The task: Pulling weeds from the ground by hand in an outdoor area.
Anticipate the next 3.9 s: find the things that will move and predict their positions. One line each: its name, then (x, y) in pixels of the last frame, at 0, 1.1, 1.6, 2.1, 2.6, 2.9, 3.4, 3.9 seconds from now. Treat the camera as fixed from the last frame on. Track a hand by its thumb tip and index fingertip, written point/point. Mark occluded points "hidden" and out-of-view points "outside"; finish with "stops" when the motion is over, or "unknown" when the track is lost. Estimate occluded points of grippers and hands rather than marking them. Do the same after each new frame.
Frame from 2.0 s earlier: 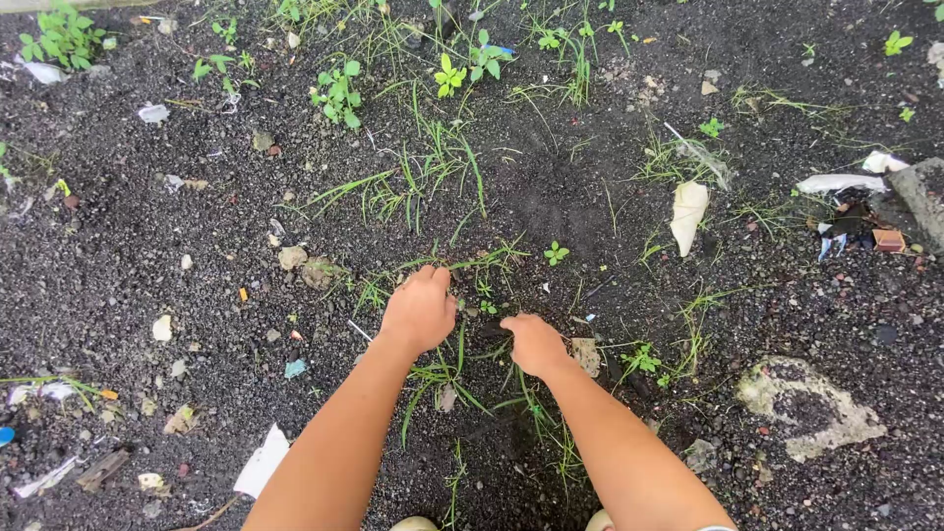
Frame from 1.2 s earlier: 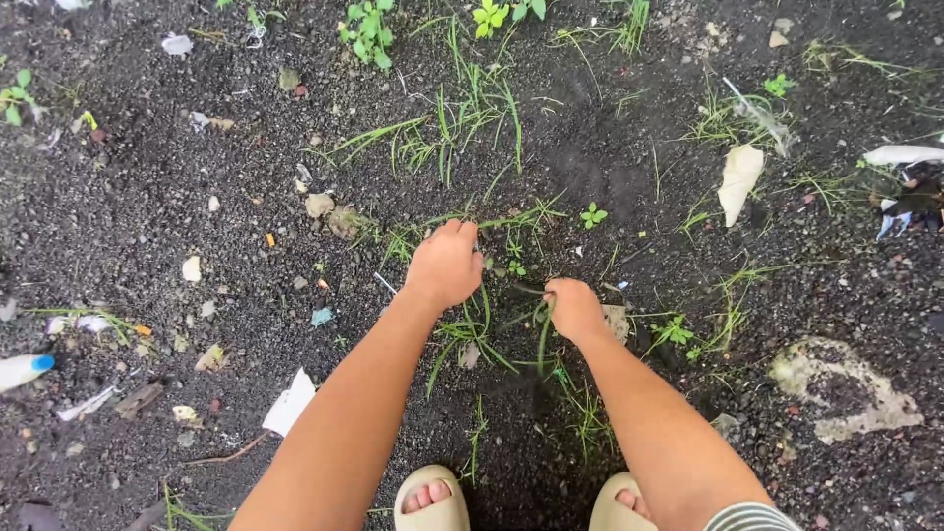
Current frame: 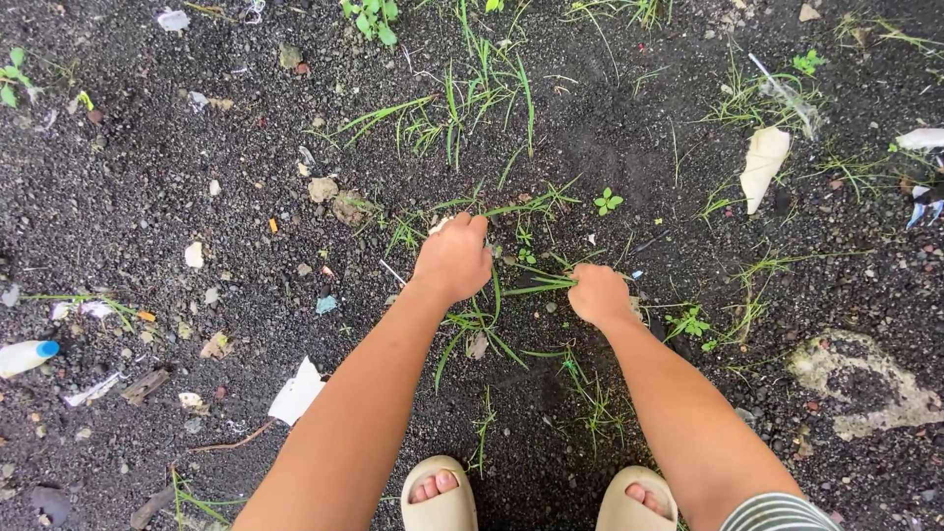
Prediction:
long-bladed grass tuft: (552, 282) (609, 243) (609, 250) (601, 259) (602, 262) (599, 257) (560, 285) hidden
thick grass clump with roots: (476, 324) (476, 324) (440, 320) (447, 333) (449, 324) (449, 279) (503, 353) (426, 328)
left hand: (484, 252)/(476, 237) (521, 366)/(531, 375) (478, 324)/(479, 320) (482, 321)/(481, 321) (481, 314)/(478, 314) (483, 241)/(468, 255) (509, 267)/(522, 279) (428, 257)/(437, 262)
right hand: (583, 290)/(574, 278) (618, 255)/(612, 257) (617, 262)/(617, 265) (618, 270)/(611, 269) (616, 268)/(609, 270) (605, 268)/(604, 269) (572, 260)/(568, 264) (532, 333)/(511, 310)

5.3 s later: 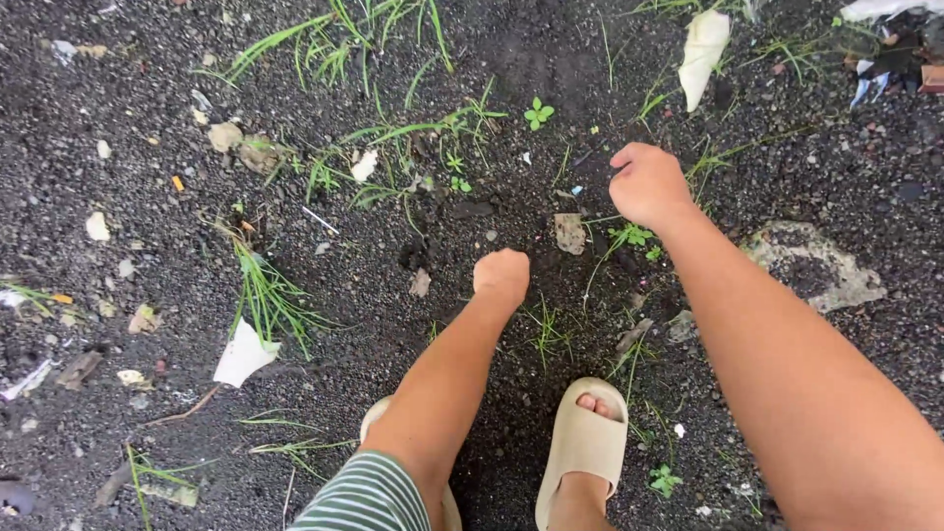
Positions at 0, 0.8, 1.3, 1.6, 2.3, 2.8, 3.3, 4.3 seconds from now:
small thin grass sprig: (519, 295) (508, 285) (433, 248) hidden hidden hidden hidden hidden
left hand: (510, 280)/(512, 277) (502, 273)/(502, 271) (438, 258)/(426, 258) (452, 303)/(431, 305) (429, 243)/(423, 248) (435, 206)/(437, 199) (424, 207)/(426, 209) (231, 239)/(232, 248)
right hand: (623, 176)/(614, 164) (609, 191)/(600, 177) (575, 220)/(566, 203) (546, 237)/(539, 224) (548, 240)/(541, 224) (531, 227)/(524, 214) (536, 230)/(529, 217) (531, 224)/(522, 213)

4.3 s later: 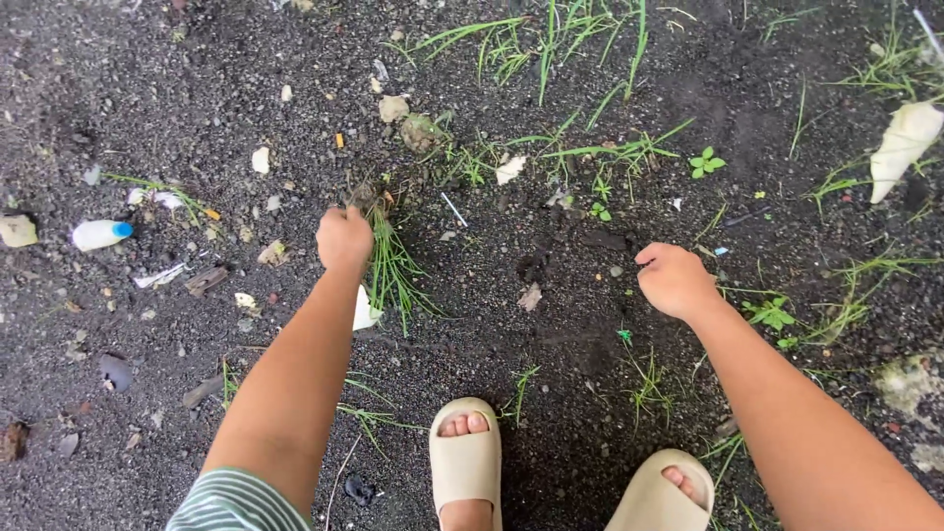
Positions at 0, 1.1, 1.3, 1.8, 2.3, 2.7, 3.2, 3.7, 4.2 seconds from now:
spreading grass runner: (622, 150) (617, 184) (612, 194) (624, 183) (568, 221) (495, 228) (345, 211) hidden hidden
left hand: (356, 201)/(352, 209) (549, 210)/(558, 192) (559, 203)/(567, 182) (601, 197)/(590, 192) (585, 179)/(574, 180) (525, 151)/(511, 158) (336, 135)/(333, 145) (351, 165)/(348, 167) (437, 112)/(439, 114)
right hand: (648, 274)/(639, 260) (645, 199)/(643, 174) (642, 207)/(642, 192) (638, 200)/(644, 194) (645, 181)/(655, 183) (620, 161)/(626, 164) (451, 157)/(449, 159) (425, 169)/(420, 155) (525, 109)/(522, 108)

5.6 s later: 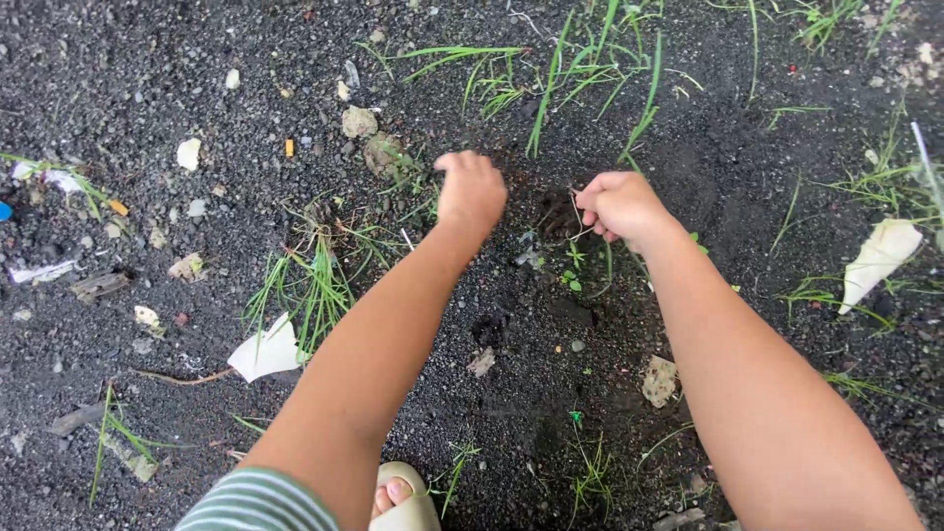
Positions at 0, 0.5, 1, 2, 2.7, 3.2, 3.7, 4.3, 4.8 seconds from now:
bunch of grass blades: hidden hidden hidden (648, 117) (648, 117) (648, 117) (648, 117) (678, 111) (635, 227)
left hand: (491, 190)/(485, 180) (475, 201)/(474, 205) (413, 143)/(407, 149) (419, 170)/(415, 173) (413, 143)/(397, 151) (447, 180)/(425, 180) (427, 171)/(426, 188) (468, 132)/(485, 155) (482, 150)/(493, 172)
right hand: (580, 199)/(581, 206) (593, 206)/(592, 214) (578, 193)/(579, 201) (521, 186)/(502, 164) (589, 190)/(580, 173) (592, 190)/(583, 175) (617, 205)/(604, 196) (633, 165)/(635, 161) (641, 179)/(645, 178)

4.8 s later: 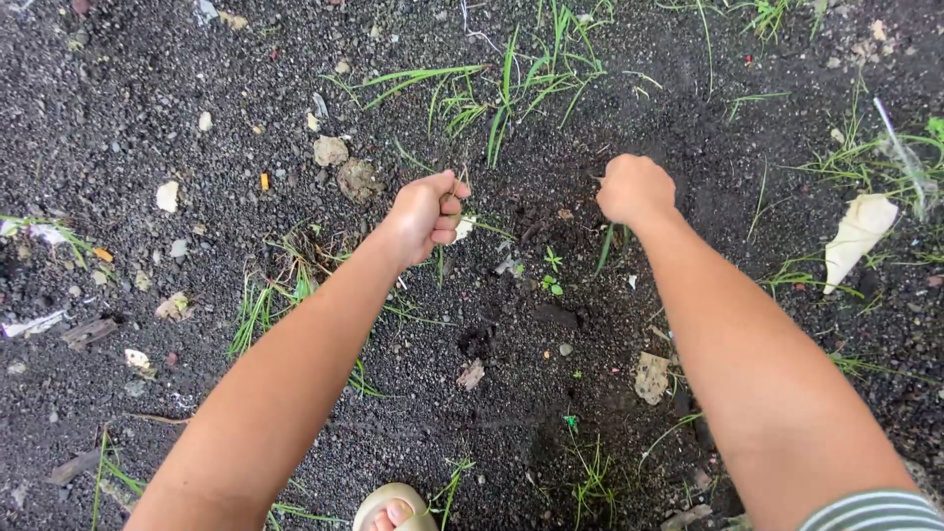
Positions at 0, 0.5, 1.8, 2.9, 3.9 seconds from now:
bunch of grass blades: (609, 233) (563, 241) (680, 302) (715, 330) (681, 300)
left hand: (447, 171)/(459, 191) (537, 161)/(562, 186) (752, 235)/(748, 260) (794, 269)/(788, 295) (743, 220)/(742, 252)
right hand: (607, 186)/(611, 184) (583, 181)/(576, 190) (869, 371)/(875, 366) (854, 386)/(845, 381) (789, 271)/(791, 257)

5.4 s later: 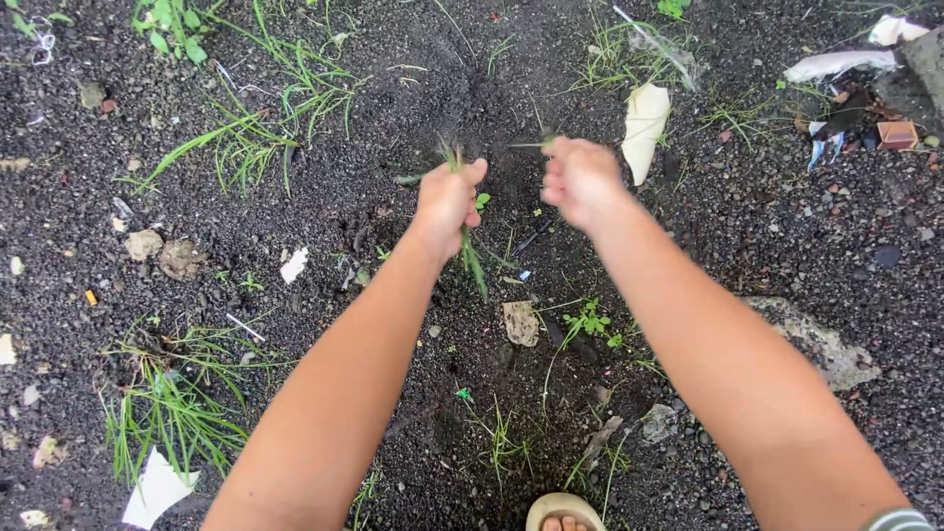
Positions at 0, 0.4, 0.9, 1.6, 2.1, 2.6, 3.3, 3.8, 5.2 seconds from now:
bunch of grass blades: (465, 229) (449, 250) (278, 228) (290, 267) (288, 269) (282, 270) (382, 231) (396, 230) (460, 231)
small broadleaf seedling: (481, 201) (481, 201) (481, 201) (505, 211) (501, 212) (503, 187) (386, 169) (414, 179) hidden
left hand: (481, 159)/(471, 176) (427, 163)/(441, 182) (259, 140)/(280, 172) (259, 185)/(282, 208) (260, 188)/(282, 213) (258, 187)/(280, 213) (373, 147)/(387, 166) (408, 155)/(419, 177) (463, 129)/(482, 165)
right hand: (557, 141)/(546, 152) (440, 194)/(429, 176) (419, 135)/(411, 123) (504, 208)/(504, 202) (500, 207)/(500, 204) (504, 177)/(505, 183) (390, 166)/(378, 158) (598, 239)/(606, 249) (464, 151)/(472, 161)

